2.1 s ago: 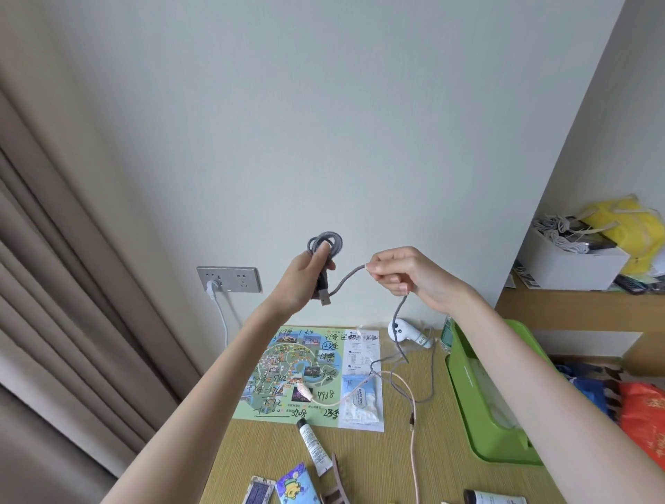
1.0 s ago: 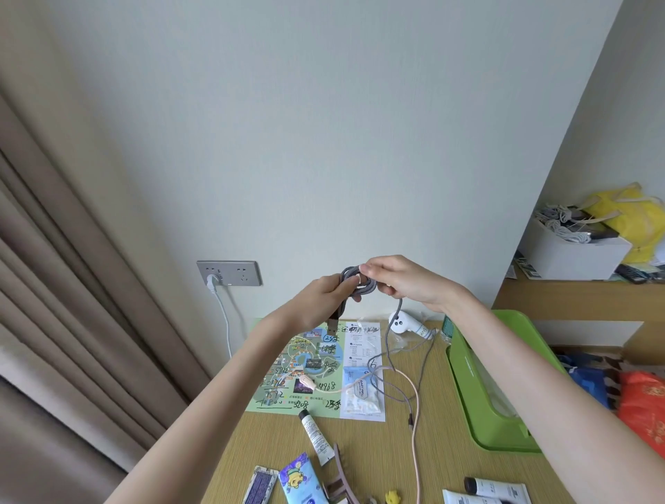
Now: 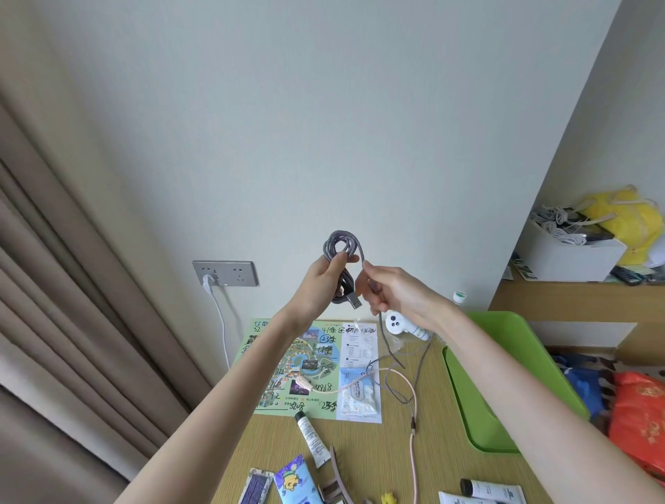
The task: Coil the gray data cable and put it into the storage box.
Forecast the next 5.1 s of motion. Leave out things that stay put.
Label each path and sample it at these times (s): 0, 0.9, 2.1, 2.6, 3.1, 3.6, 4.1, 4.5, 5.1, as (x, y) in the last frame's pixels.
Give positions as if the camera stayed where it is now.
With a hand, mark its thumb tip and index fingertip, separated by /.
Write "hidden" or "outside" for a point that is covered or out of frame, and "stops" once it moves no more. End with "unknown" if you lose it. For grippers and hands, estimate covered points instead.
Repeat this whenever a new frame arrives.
gray data cable: (342, 258) (324, 245) (352, 270) (349, 253) (349, 253) (321, 260) (347, 287) (347, 276) (338, 259)
left hand: (342, 251)/(358, 261) (330, 236)/(342, 248) (349, 255)/(363, 281) (347, 245)/(363, 263) (351, 247)/(361, 263) (321, 251)/(331, 261) (353, 274)/(361, 284) (350, 265)/(363, 281) (338, 252)/(356, 257)
right hand: (360, 263)/(360, 294) (352, 269)/(367, 292) (356, 236)/(360, 250) (359, 253)/(358, 279) (357, 271)/(362, 288) (369, 276)/(399, 294) (364, 266)/(363, 274) (367, 253)/(371, 269) (351, 267)/(343, 286)

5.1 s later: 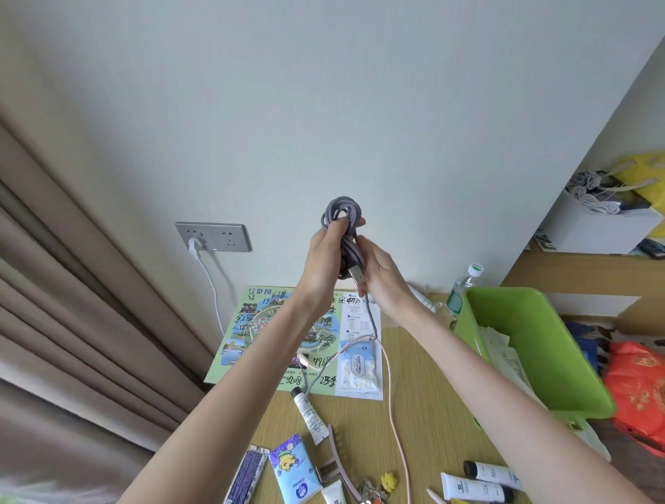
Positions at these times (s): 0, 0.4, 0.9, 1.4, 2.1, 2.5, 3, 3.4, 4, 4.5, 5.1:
gray data cable: (344, 229) (266, 229) (248, 252) (310, 278) (315, 241) (285, 231) (291, 261) (335, 278) (308, 240) (316, 268) (346, 285)
left hand: (345, 221)/(366, 227) (266, 217)/(277, 221) (249, 232)/(262, 268) (321, 265)/(316, 286) (323, 233)/(329, 252) (282, 212)/(294, 216) (305, 248)/(296, 268) (350, 271)/(340, 286) (313, 229)/(322, 247) (331, 253)/(320, 275) (347, 311)/(328, 304)
right hand: (360, 239)/(349, 262) (323, 275)/(334, 298) (335, 265)/(332, 275) (313, 232)/(319, 252) (320, 243)/(328, 276) (320, 269)/(328, 290) (344, 245)/(363, 260) (350, 226)/(361, 250) (324, 262)/(324, 288) (338, 258)/(342, 259) (330, 258)/(336, 260)

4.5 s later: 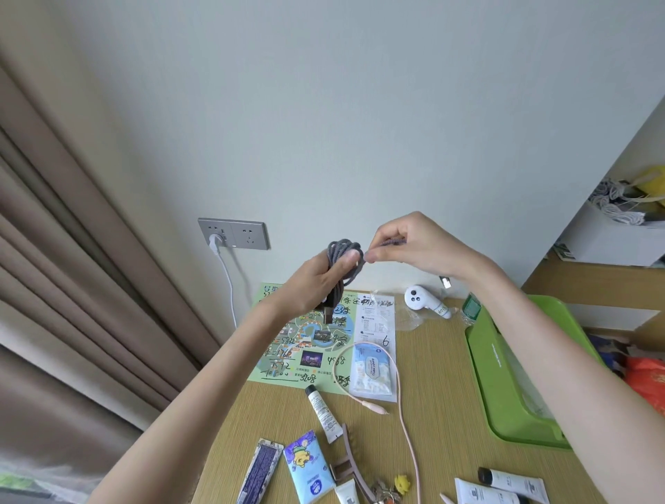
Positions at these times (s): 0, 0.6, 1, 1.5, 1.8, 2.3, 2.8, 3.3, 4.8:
gray data cable: (343, 266) (372, 284) (376, 253) (342, 258) (343, 257) (383, 267) (447, 289) (508, 308) (576, 386)
left hand: (359, 252)/(346, 274) (372, 310)/(353, 302) (390, 277)/(379, 277) (357, 267)/(337, 274) (357, 266)/(334, 260) (398, 277)/(378, 265) (473, 308)/(439, 282) (524, 327)/(501, 295) (566, 386)/(567, 368)
right hand: (366, 257)/(369, 259) (358, 256)/(363, 259) (370, 272)/(384, 282) (358, 283)/(351, 294) (370, 279)/(371, 283) (422, 261)/(410, 260) (462, 304)/(464, 307) (508, 317)/(520, 319) (611, 373)/(592, 375)

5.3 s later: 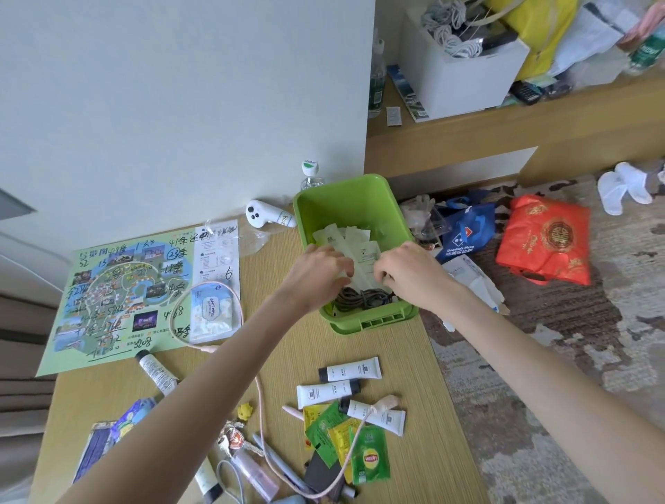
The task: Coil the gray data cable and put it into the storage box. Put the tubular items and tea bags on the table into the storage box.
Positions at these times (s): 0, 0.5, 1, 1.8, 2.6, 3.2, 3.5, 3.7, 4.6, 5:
white tube with black cap: (350, 371) (350, 371) (350, 371) (339, 363) (275, 382) (208, 377) (166, 354) (156, 351) (244, 261) (362, 209)
white tube with black cap: (327, 392) (327, 392) (333, 393) (231, 378) (195, 449) (117, 434) (63, 407) (65, 394) (148, 308) (263, 238)
white tube with black cap: (373, 415) (373, 415) (359, 413) (337, 369) (269, 394) (204, 396) (170, 368) (161, 356) (244, 283) (352, 233)
white tube with black cap: (157, 372) (157, 372) (157, 372) (157, 372) (157, 372) (157, 372) (157, 372) (157, 376) (222, 287) (346, 234)
white tube with black cap: (207, 478) (207, 478) (207, 478) (207, 478) (206, 473) (127, 457) (82, 401) (78, 388) (160, 306) (277, 236)
left hand: (352, 277)/(351, 270) (306, 357)/(310, 354) (333, 404)/(321, 366) (239, 390)/(233, 388) (211, 456)/(183, 479) (133, 445)/(123, 465) (75, 392)/(82, 415) (69, 385)/(80, 395) (157, 306)/(158, 310) (278, 234)/(277, 236)
right hand: (384, 276)/(375, 278) (367, 368)/(367, 368) (356, 418)/(360, 403) (343, 379)/(342, 357) (244, 396)/(258, 395) (159, 415)/(179, 394) (133, 388)/(149, 369) (140, 370)/(148, 359) (198, 293)/(207, 279) (335, 234)/(349, 224)

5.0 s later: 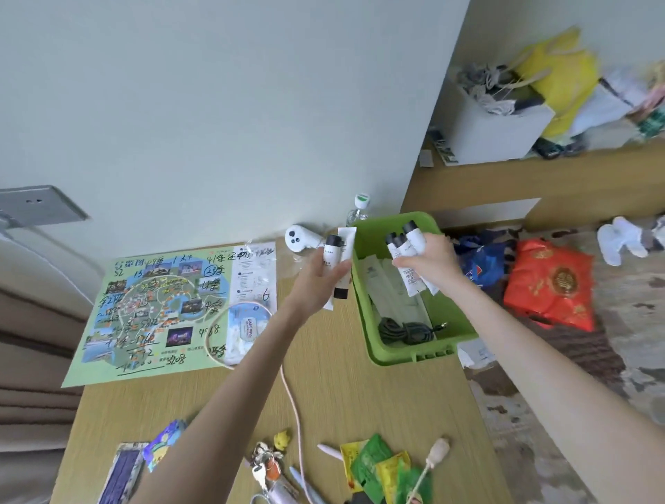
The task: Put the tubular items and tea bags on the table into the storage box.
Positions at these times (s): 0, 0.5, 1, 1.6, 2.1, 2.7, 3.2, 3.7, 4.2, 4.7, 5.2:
green storage box: (410, 288) (410, 288) (416, 282) (410, 282) (386, 299) (388, 306) stops
white tube with black cap: (418, 242) (386, 256) (369, 265) stops
white tube with black cap: (330, 262) (339, 247) (394, 229) (405, 274) (379, 307) stops
white tube with black cap: (405, 264) (380, 262) (371, 277) stops
white tube with black cap: (399, 264) hidden hidden hidden (373, 292) stops
white tube with black cap: (344, 262) (371, 231) (424, 214) (419, 259) hidden hidden hidden hidden hidden hidden hidden
green and yellow tea bags: (367, 462) (367, 462) (367, 462) (367, 462) (367, 462) (367, 462) (373, 446) (372, 438) (318, 401) (357, 293) (364, 327)
green and yellow Lipton tea bags: (405, 480) (405, 480) (405, 480) (405, 480) (405, 480) (405, 480) (402, 476) (406, 466) (381, 392) (392, 305) (399, 318)
left hand: (349, 260)/(343, 261) (358, 243)/(346, 251) (397, 234)/(386, 223) (398, 284)/(400, 262) (376, 280)/(377, 270) (325, 415)/(332, 411) (387, 471)/(361, 428) (379, 453)/(354, 425) (319, 424)/(324, 398) (344, 302)/(343, 285) (361, 295)/(361, 283)
right hand: (393, 264)/(409, 256) (399, 258)/(390, 255) (439, 254)/(445, 226) (447, 263)/(454, 231) (426, 278)/(431, 245) (402, 432)/(383, 411) outside/(407, 456) (410, 489)/(416, 453) (389, 403)/(396, 391) (390, 307)/(401, 291) (398, 310)/(397, 296)

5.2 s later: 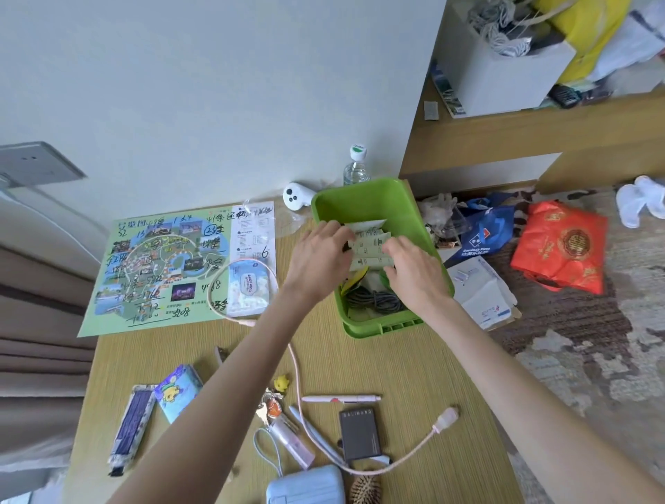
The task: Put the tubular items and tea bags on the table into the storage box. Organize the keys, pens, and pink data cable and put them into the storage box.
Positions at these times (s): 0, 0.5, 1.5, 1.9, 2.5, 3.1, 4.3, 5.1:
green and yellow Lipton tea bags: (392, 271) (399, 283) stops
keys with yellow charm: (271, 403) (271, 403) (268, 394) (234, 378) (264, 404) hidden (291, 295) hidden
light blue pen: (316, 434) (316, 434) (311, 425) (309, 406) (337, 383) (333, 385) (367, 233) hidden
pink pen: (342, 398) (342, 398) (342, 398) (342, 398) (342, 398) (333, 398) (363, 255) hidden
pink lip gloss tube: (293, 442) (293, 442) (293, 442) (293, 442) (293, 442) (304, 449) (315, 263) (388, 245)
left hand: (351, 247)/(352, 236) (240, 375)/(249, 374) (266, 386)/(257, 382) (239, 377)/(232, 393) (281, 415)/(277, 405) (303, 438)/(311, 419) (316, 251)/(308, 264) (381, 239)/(367, 250)
right hand: (389, 263)/(388, 249) (300, 370)/(295, 370) (310, 431)/(322, 423) (315, 425)/(320, 426) (347, 393)/(346, 382) (335, 398)/(340, 391) (363, 224)/(366, 234) (428, 268)/(426, 218)

